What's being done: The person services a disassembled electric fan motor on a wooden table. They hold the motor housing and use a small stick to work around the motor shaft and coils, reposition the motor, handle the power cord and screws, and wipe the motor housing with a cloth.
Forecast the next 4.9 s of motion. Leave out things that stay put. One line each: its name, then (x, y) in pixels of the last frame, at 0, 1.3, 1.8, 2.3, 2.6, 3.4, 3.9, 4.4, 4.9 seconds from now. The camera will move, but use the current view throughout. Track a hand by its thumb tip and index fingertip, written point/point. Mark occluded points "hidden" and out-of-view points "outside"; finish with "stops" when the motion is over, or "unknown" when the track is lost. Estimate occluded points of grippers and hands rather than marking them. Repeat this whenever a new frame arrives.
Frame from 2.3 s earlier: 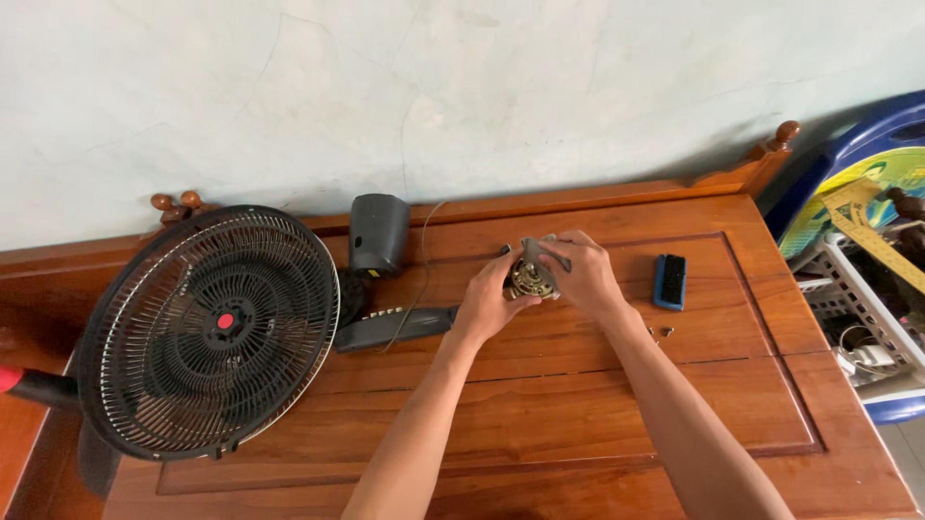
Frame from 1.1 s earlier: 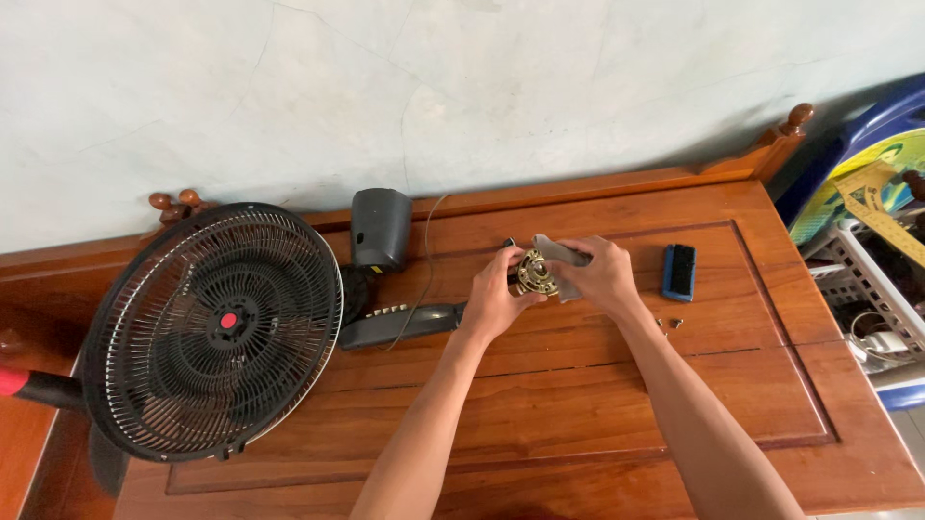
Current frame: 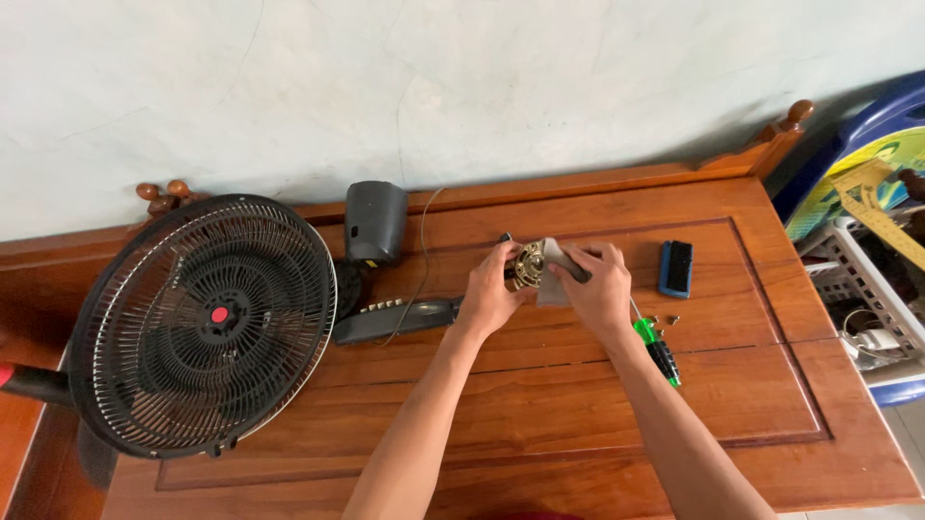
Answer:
gray cloth: (556, 270) (566, 262) (542, 237) (543, 240) (538, 244) (530, 246) (531, 246) (527, 256) (513, 245)
metal fan motor: (529, 266) (535, 266) stops
left hand: (536, 291)/(517, 246) (542, 292)/(521, 248) (532, 246)/(536, 232) (536, 250)/(526, 241) (533, 261)/(524, 243) (526, 268)/(519, 247) (519, 263)/(519, 253) (535, 280)/(523, 254) (517, 255)/(505, 253)
right hand: (557, 267)/(568, 248) (565, 261)/(572, 241) (542, 244)/(548, 218) (528, 294)/(564, 242) stops

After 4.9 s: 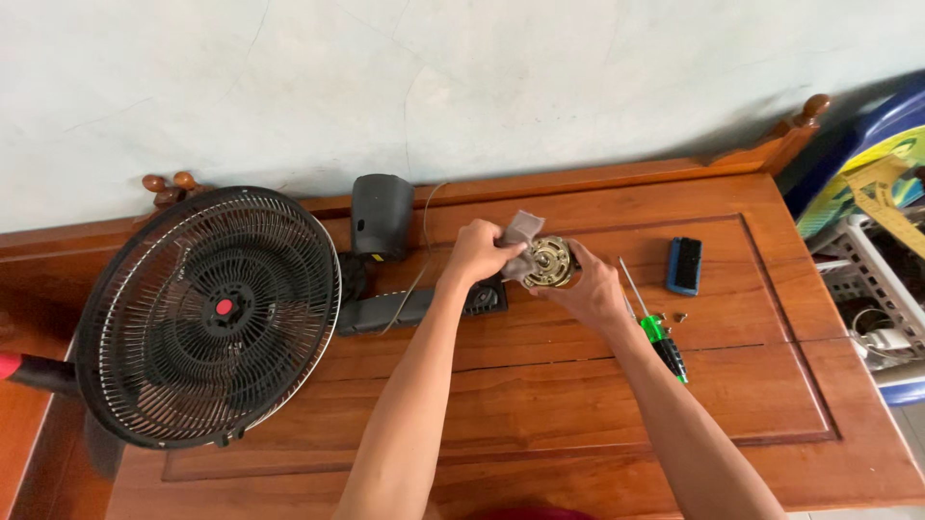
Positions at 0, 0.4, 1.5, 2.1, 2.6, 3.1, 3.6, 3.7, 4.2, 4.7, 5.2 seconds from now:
gray cloth: (519, 240) (539, 239) (564, 175) (540, 238) (559, 255) (560, 257) (548, 222) (554, 223) (531, 254) (540, 258) (552, 270)
left hand: (523, 250)/(511, 248) (541, 255)/(522, 243) (514, 208)/(505, 185) (544, 283)/(528, 240) (537, 274)/(534, 233) (529, 265)/(532, 230) (526, 267)/(527, 230) (524, 270)/(528, 234) (508, 270)/(527, 228) (509, 267)/(531, 232) (514, 269)/(534, 233)
right hand: (533, 293)/(565, 241) (530, 292)/(564, 238) (586, 171)/(596, 166) (547, 239)/(550, 225) (558, 267)/(567, 262) (568, 252)/(575, 243) (566, 222)/(559, 219) (566, 219)/(566, 213) (537, 293)/(519, 276) (543, 294)/(528, 271) (554, 292)/(554, 273)

